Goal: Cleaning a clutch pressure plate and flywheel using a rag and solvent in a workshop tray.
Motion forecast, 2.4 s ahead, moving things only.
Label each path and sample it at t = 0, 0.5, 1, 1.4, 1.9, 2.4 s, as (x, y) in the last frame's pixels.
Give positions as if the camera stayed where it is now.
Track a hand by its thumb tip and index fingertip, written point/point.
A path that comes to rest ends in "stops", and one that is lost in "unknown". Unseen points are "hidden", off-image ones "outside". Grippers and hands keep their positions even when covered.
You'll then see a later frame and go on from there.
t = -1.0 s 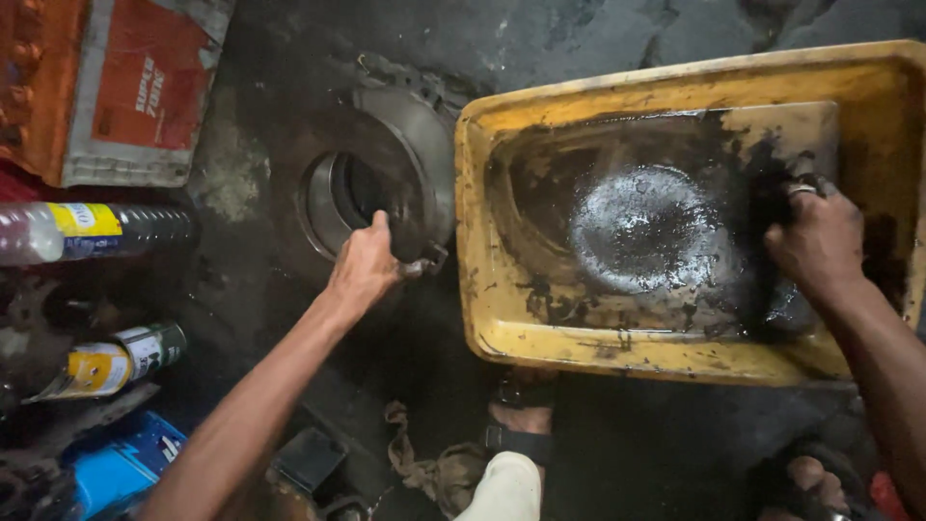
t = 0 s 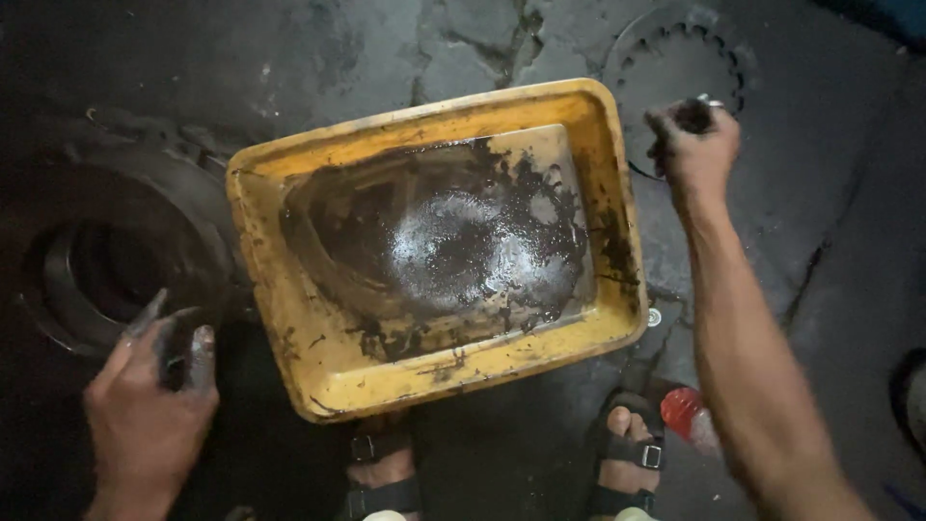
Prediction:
dark clutch plate with inner teeth: (680, 90) (675, 106) (578, 172) (422, 278) (386, 244) (392, 242)
black oily rag: (687, 120) (646, 149) (581, 154) (474, 163) (481, 160) (418, 160)
left hand: (202, 342)/(176, 317) (206, 360)/(206, 327) (372, 365)/(363, 243) (420, 295)/(433, 282) (326, 235)/(324, 192) (328, 188)/(368, 196)
right hand: (659, 120)/(661, 124) (642, 174)/(657, 154) unknown

